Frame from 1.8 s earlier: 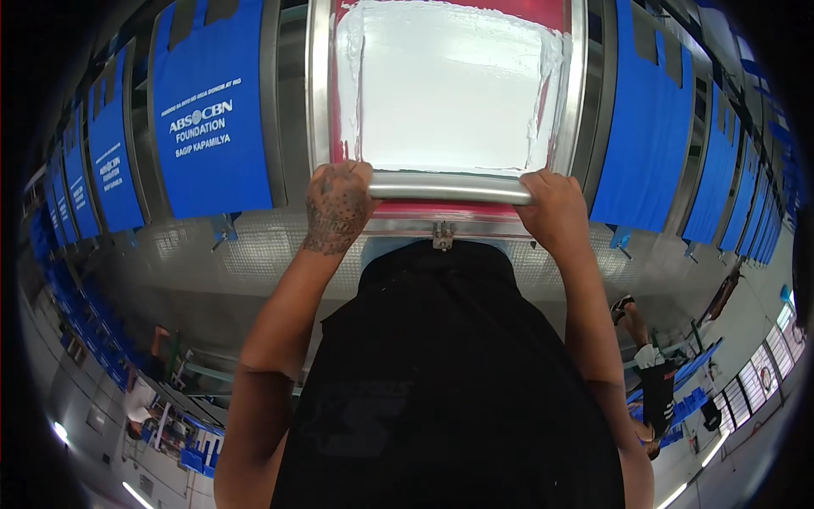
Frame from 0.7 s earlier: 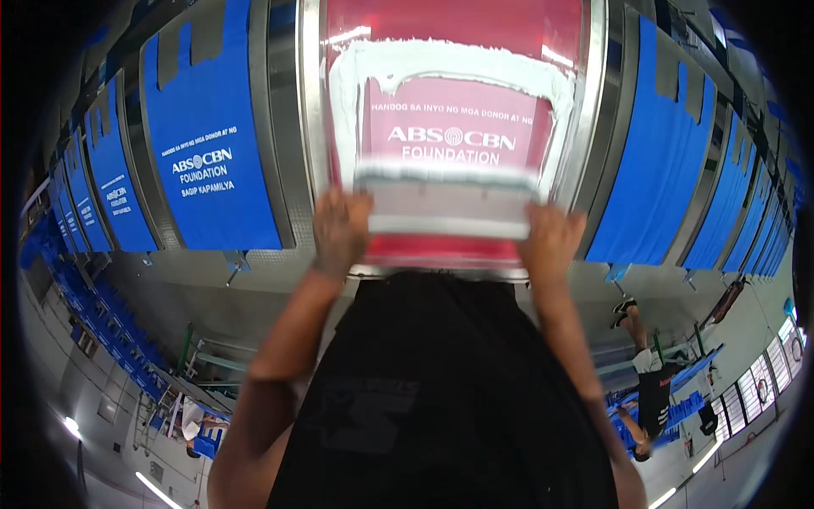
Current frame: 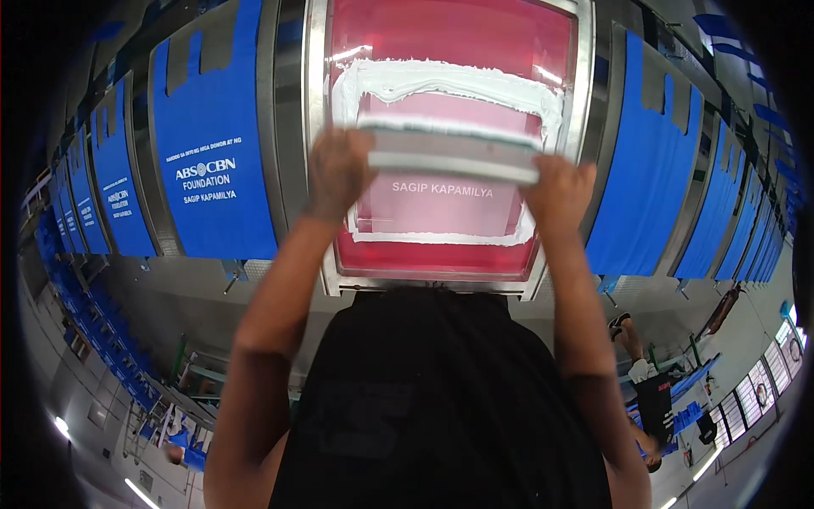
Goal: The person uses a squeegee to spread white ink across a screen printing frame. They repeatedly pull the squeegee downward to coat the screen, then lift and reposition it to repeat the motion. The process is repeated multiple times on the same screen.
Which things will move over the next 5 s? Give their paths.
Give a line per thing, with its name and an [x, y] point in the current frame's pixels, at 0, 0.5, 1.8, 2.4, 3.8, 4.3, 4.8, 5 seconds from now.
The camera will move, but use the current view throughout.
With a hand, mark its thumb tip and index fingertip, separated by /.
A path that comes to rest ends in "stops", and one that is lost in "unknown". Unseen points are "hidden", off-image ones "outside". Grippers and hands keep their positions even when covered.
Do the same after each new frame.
aluminum squeegee with green blade: [452, 153] [452, 54] [426, 248] [540, 162] [669, 209] [674, 203] [668, 183] [638, 151]
metal screen printing frame with red mesh: [448, 137] [448, 137] [445, 111] [431, 140] [606, 165] [609, 164] [602, 160] [594, 158]
left hand: [374, 160]/[369, 140] [382, 65]/[357, 17] [442, 286]/[433, 292] [311, 235]/[313, 247] [523, 261]/[511, 265] [532, 252]/[511, 254] [569, 305]/[565, 299] [582, 299]/[576, 298]
right hand: [528, 173]/[537, 162] [540, 82]/[554, 63] [484, 270]/[475, 252] [557, 176]/[544, 180] [675, 225]/[664, 221] [681, 219]/[669, 213] [678, 212]/[676, 195] [664, 177]/[666, 163]

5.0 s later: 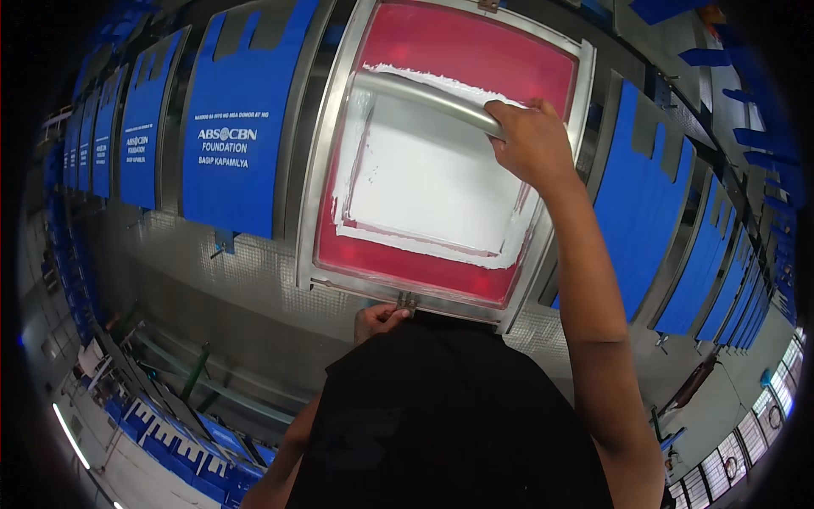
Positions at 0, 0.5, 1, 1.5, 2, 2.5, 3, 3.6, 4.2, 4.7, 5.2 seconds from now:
aluminum squeegee with green blade: [439, 106] [409, 241] [427, 259] [452, 164] [423, 251] [429, 255] [475, 101] [453, 129] [445, 90] [406, 246] [534, 192]
left hand: [407, 312]/[405, 311] [411, 313]/[401, 312] [361, 254]/[357, 232] [379, 149]/[380, 133] [355, 236]/[359, 221] [352, 235]/[355, 233] [408, 92]/[404, 64] [396, 291]/[385, 296] [411, 319]/[403, 329] [416, 305]/[403, 311] [300, 230]/[298, 237]
right hand: [498, 139]/[497, 118] [482, 272]/[465, 249] [495, 283]/[499, 269] [515, 201]/[531, 183] [494, 285]/[498, 269] [500, 284]/[504, 267] [544, 140]/[560, 124] [529, 160]/[529, 132] [505, 115]/[506, 96] [463, 277]/[460, 261] [550, 205]/[538, 210]

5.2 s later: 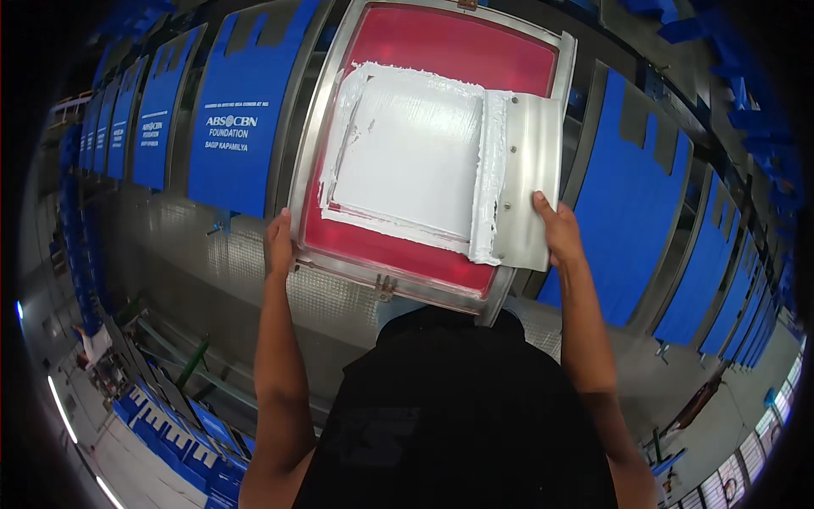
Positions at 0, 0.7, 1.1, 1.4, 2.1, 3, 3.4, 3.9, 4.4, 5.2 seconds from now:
aluminum squeegee with green blade: [521, 179] [659, 266] [656, 252] [657, 248] [611, 222] [577, 307] [620, 207] [598, 262] [586, 310] [626, 167]
metal screen printing frame with red mesh: [429, 151] [582, 218] [592, 211] [597, 205] [586, 207] [604, 220] stops
left hand: [292, 211]/[292, 219] [481, 265]/[458, 254] [489, 274]/[472, 267] [497, 271]/[476, 262] [552, 338]/[545, 339] [528, 300]/[534, 285] [580, 190]/[579, 175] [549, 253]/[553, 235] [539, 293]/[544, 283] [612, 158]/[614, 116]
right hand: [536, 191]/[527, 199] [662, 283]/[651, 281] [661, 268]/[651, 265] [661, 263]/[650, 259] [637, 247]/[636, 234] [613, 325]/[619, 316] [649, 241]/[660, 232] [636, 288]/[642, 277] [620, 325]/[626, 314] [668, 206]/[673, 190]

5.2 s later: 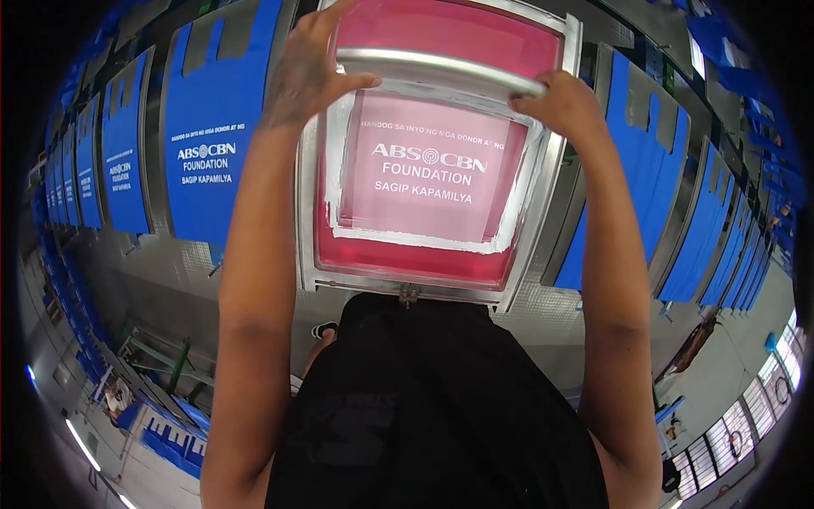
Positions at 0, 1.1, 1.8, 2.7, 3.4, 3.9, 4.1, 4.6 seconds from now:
aluminum squeegee with green blade: [439, 76] [404, 254] [525, 179] [662, 232] [664, 227] [631, 195] [613, 238] [604, 276]
metal screen printing frame with red mesh: [432, 148] [435, 131] [426, 151] [592, 191] [607, 190] [592, 186] [591, 185] [610, 202]
left hand: [372, 74]/[354, 27] [417, 299]/[407, 307] [286, 231]/[285, 243] [512, 261]/[494, 261] [527, 280]/[507, 274] [572, 318]/[566, 320] [572, 318]/[566, 322] [568, 277]/[565, 264]
right hand: [522, 107]/[538, 87] [456, 271]/[446, 260] [541, 187]/[528, 189] [668, 246]/[657, 241] [668, 239]/[659, 233] [645, 214]/[645, 203] [644, 260]/[639, 244] [634, 288]/[635, 276]

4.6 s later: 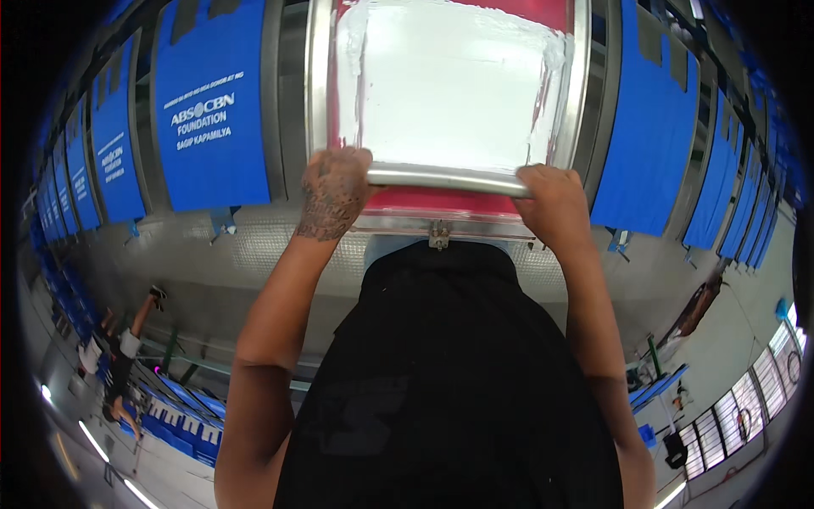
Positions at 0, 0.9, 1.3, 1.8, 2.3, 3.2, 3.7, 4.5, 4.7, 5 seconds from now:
aluminum squeegee with green blade: [445, 178] [453, 145] [467, 48] [455, 111] outside [440, 30] [455, 142] [631, 143] [676, 179] [680, 178]
metal screen printing frame with red mesh: [449, 84] [449, 84] [449, 84] [449, 84] [449, 84] [443, 79] [446, 73] [528, 100] [594, 128] [615, 133]
left hand: [384, 186]/[366, 166] [365, 144]/[362, 127] [387, 49]/[376, 35] [370, 123]/[367, 102] outside [449, 254]/[439, 270] [447, 242]/[432, 251] [408, 196]/[390, 200] [516, 189]/[484, 179] [547, 197]/[519, 190]
right hand: [520, 196]/[516, 178] [541, 166]/[546, 151] [541, 80]/[557, 69] [536, 135]/[543, 121] [556, 27]/[568, 10] [510, 57]/[506, 36] [512, 179]/[514, 156] [648, 162]/[632, 157] [684, 196]/[672, 188] [689, 193]/[679, 190]

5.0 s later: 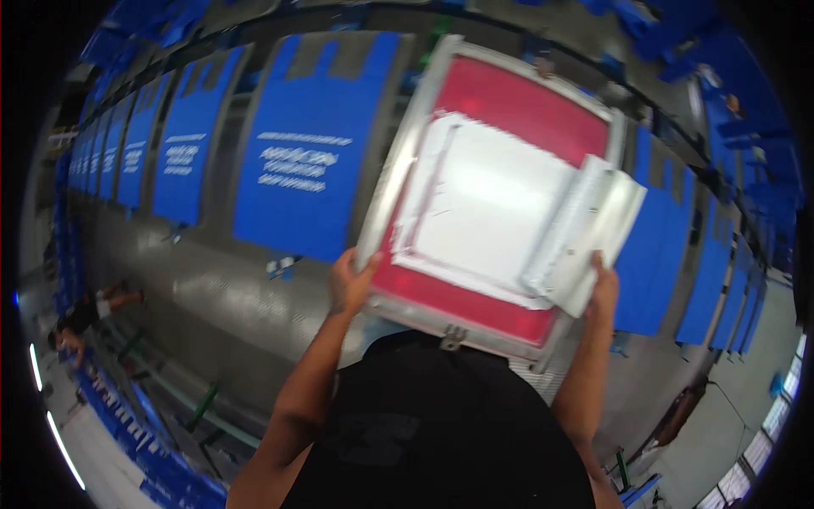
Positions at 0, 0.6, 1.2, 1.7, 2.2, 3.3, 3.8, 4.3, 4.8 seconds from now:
aluminum squeegee with green blade: [586, 237] [583, 215] [506, 210] [487, 280] [488, 301] [498, 254] [527, 151] [520, 145] [510, 129]
left hand: [380, 254]/[366, 252] [404, 288]/[389, 281] [470, 343]/[466, 344] [442, 272]/[437, 256] [428, 280]/[429, 272] [434, 235]/[431, 227] [474, 142]/[465, 122] [493, 154]/[478, 128] [471, 340]/[462, 352]
right hand: [596, 251]/[589, 253] [591, 232]/[587, 230] [547, 234]/[537, 213] [543, 300]/[538, 282] [547, 314]/[550, 302] [558, 278]/[567, 264] [580, 184]/[589, 175] [579, 170]/[588, 155] [554, 150]/[551, 131]

